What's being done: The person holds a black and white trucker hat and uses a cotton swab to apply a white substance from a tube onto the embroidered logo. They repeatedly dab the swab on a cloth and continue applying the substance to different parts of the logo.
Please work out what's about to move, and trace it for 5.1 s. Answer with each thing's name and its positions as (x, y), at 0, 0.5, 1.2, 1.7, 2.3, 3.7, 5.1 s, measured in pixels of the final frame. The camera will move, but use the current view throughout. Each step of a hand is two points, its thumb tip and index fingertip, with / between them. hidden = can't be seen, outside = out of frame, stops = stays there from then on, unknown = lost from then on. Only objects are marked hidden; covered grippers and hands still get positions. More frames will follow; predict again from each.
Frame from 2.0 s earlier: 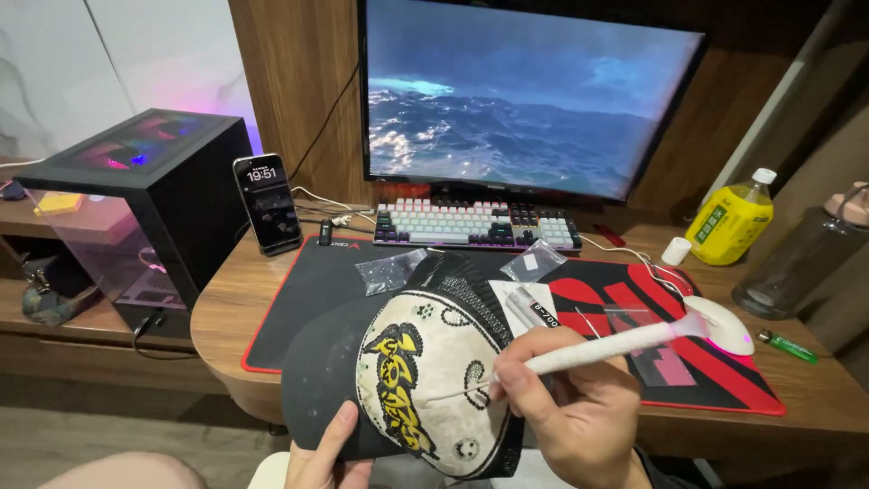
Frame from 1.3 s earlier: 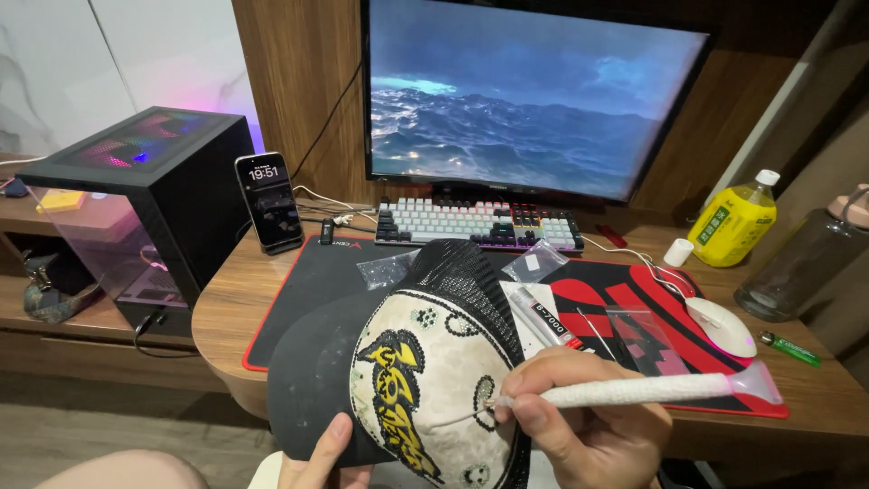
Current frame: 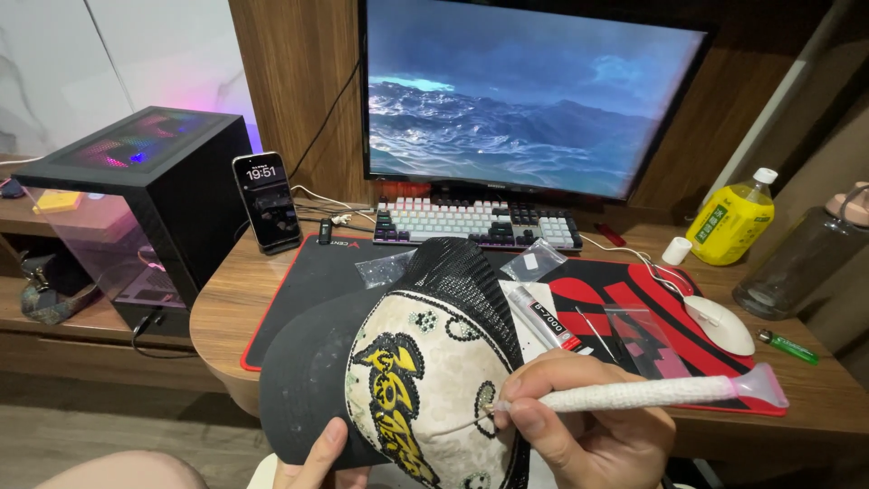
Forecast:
black and white trucker hat: hidden (400, 374) (402, 375) (330, 342) (337, 351) (346, 353) (385, 367)
white applicator pen with pink end: (635, 394) (639, 393) (613, 271) (496, 285) (482, 283) (497, 271) (540, 334)
right hand: (517, 395)/(515, 393) (521, 397)/(516, 395) (560, 272)/(545, 291) (469, 296)/(471, 298) (457, 296)/(458, 305) (468, 279)/(467, 284) (467, 346)/(467, 355)

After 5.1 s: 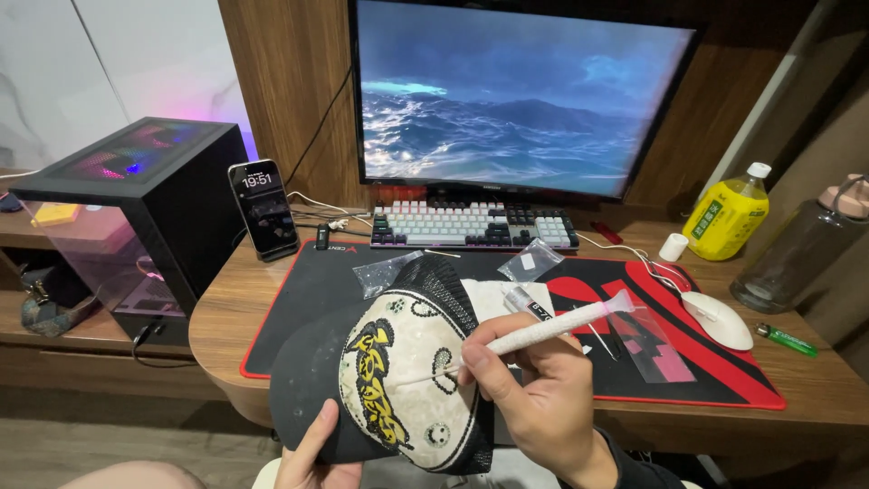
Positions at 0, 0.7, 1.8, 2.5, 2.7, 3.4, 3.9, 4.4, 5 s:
black and white trucker hat: (387, 371) (386, 370) (389, 376) (343, 359) (339, 355) (345, 358) (345, 359) (346, 359) (354, 361)
white applicator pen with pink end: (540, 333) (541, 330) (569, 296) (517, 279) (491, 290) (470, 286) (470, 286) (470, 287) (501, 272)
left hand: (330, 407)/(313, 364) (328, 409)/(311, 367) (328, 405)/(311, 361) (292, 381)/(306, 354) (287, 379)/(299, 355) (292, 382)/(303, 355) (293, 382)/(303, 356) (293, 383)/(303, 357) (300, 384)/(314, 359)
right hand: (468, 347)/(468, 356) (468, 346)/(466, 356) (513, 308)/(506, 323) (482, 287)/(482, 292) (464, 300)/(466, 303) (445, 299)/(448, 304) (444, 301)/(448, 306) (444, 302)/(446, 307) (468, 282)/(467, 285)

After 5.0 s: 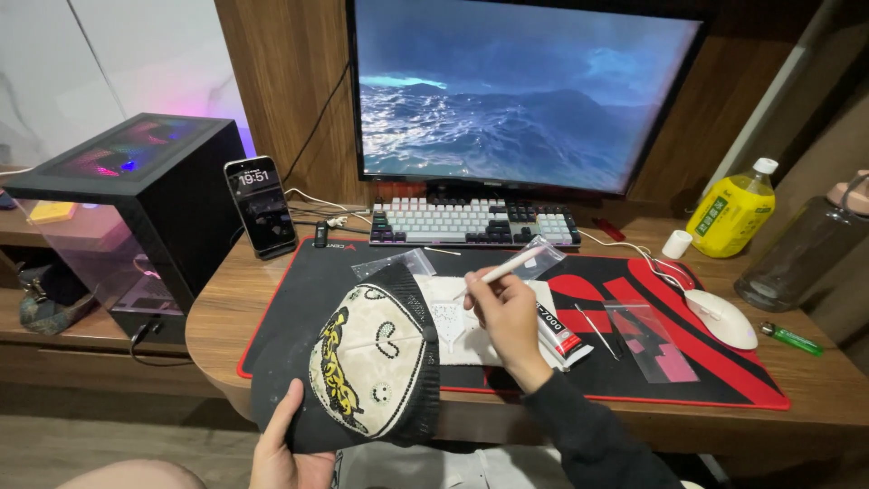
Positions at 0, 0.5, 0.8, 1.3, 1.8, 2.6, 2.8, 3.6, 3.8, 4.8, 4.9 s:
black and white trucker hat: (353, 360) (377, 364) stops
white applicator pen with pink end: (502, 269) (537, 333) (540, 341) (543, 346) stops
left hand: (298, 383)/(313, 357) (310, 396)/(305, 358) (310, 402)/(305, 364) (308, 404)/(314, 365) (307, 405)/(321, 366) (306, 405)/(311, 369) (306, 405)/(313, 368) (306, 403)/(332, 370) stops
right hand: (468, 279)/(467, 282) (462, 344)/(461, 349) (462, 352)/(458, 355) (463, 357)/(461, 361) (460, 359)/(459, 365) (459, 361)/(458, 367) (460, 360)/(458, 368) (462, 364)/(459, 368) (460, 363)/(458, 369) (458, 365)/(456, 372) (465, 361)/(463, 364)

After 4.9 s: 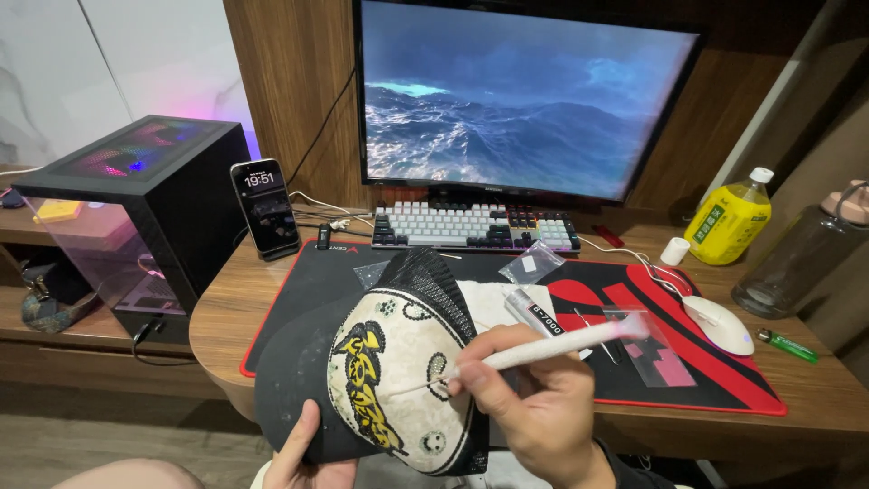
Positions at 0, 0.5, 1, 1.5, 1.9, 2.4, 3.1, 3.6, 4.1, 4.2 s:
black and white trucker hat: (379, 368) (382, 375) (334, 358) (331, 359) (333, 360) (335, 362) (340, 362) (374, 364) (383, 364) (382, 363)
white applicator pen with pink end: (549, 348) (587, 268) (509, 287) (475, 287) (473, 290) (472, 291) (480, 288) (528, 304) (555, 345) (556, 344)
left hand: (306, 404)/(328, 371) (308, 402)/(319, 364) (281, 380)/(291, 353) (279, 381)/(286, 357) (283, 382)/(290, 357) (284, 383)/(292, 362) (288, 384)/(295, 362) (306, 389)/(314, 354) (308, 403)/(310, 362) (306, 404)/(308, 363)
right hand: (466, 362)/(464, 366) (543, 265)/(529, 283) (475, 296)/(477, 301) (449, 300)/(451, 306) (446, 302)/(447, 308) (445, 303)/(447, 310) (451, 299)/(452, 303) (478, 314)/(474, 329) (479, 356)/(472, 357) (480, 357)/(472, 358)

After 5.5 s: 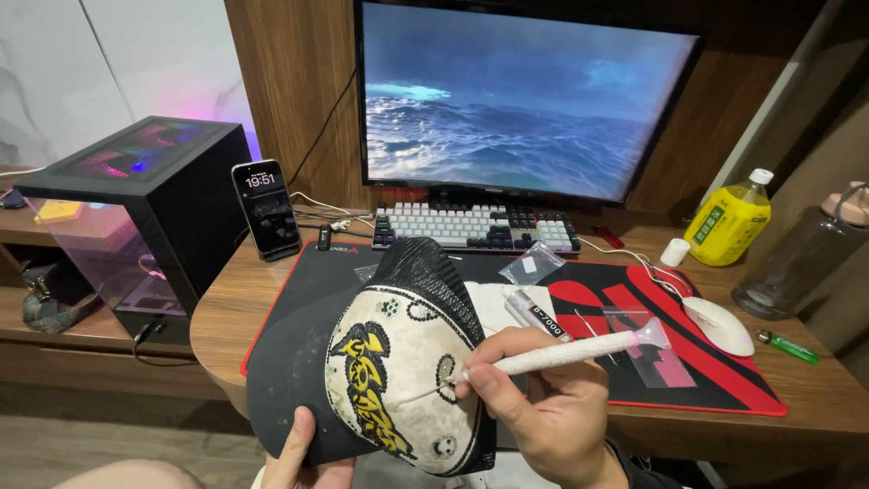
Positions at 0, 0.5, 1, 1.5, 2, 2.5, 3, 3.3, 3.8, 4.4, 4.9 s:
black and white trucker hat: (377, 364) (376, 364) (377, 365) (378, 370) (326, 356) (327, 360) (328, 359) (331, 359) (331, 359) (365, 363) (379, 368)
white applicator pen with pink end: (559, 355) (557, 353) (556, 349) (569, 305) (490, 283) (471, 292) (468, 291) (466, 293) (466, 293) (528, 296) (552, 352)
left hand: (302, 408)/(297, 369) (301, 410)/(291, 369) (301, 406)/(294, 368) (299, 392)/(300, 355) (272, 377)/(281, 353) (273, 379)/(277, 358) (275, 380)/(281, 359) (277, 380)/(282, 358) (278, 379)/(285, 357) (303, 384)/(313, 355) (300, 404)/(299, 362)
right hand: (475, 364)/(470, 370) (473, 363)/(470, 365) (475, 363)/(472, 367) (506, 313)/(496, 334) (459, 294)/(459, 298) (444, 305)/(446, 311) (442, 306)/(445, 314) (441, 308)/(445, 315) (441, 308)/(444, 315) (476, 302)/(474, 319) (472, 356)/(470, 360)

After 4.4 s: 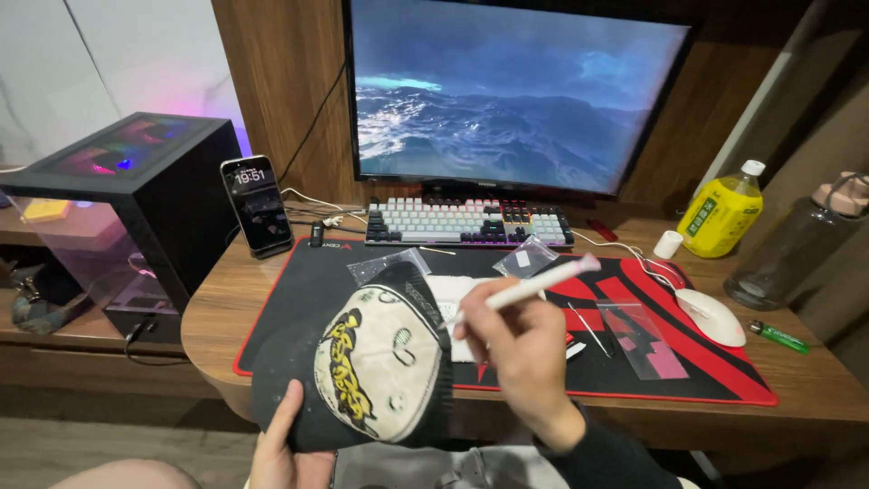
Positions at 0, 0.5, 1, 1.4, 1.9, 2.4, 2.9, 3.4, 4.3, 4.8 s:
black and white trucker hat: (360, 360) (373, 365) (374, 366) (375, 367) (373, 366) (372, 366) (373, 366) (372, 365) (381, 381) (336, 350)
white applicator pen with pink end: (523, 291) (547, 347) (553, 355) (553, 357) (554, 357) (556, 362) (553, 365) (555, 371) (571, 333) (530, 288)
left hand: (297, 382)/(307, 352) (294, 402)/(293, 360) (292, 405)/(292, 363) (293, 406)/(292, 363) (290, 406)/(283, 367) (290, 405)/(287, 363) (289, 405)/(285, 365) (290, 408)/(283, 368) (295, 400)/(303, 366) (270, 378)/(297, 348)
right hand: (471, 298)/(468, 315) (466, 352)/(464, 356) (464, 362)/(463, 370) (464, 362)/(462, 373) (460, 360)/(457, 380) (463, 363)/(461, 374) (459, 365)/(457, 380) (453, 368)/(456, 381) (503, 345)/(488, 358) (492, 275)/(485, 264)

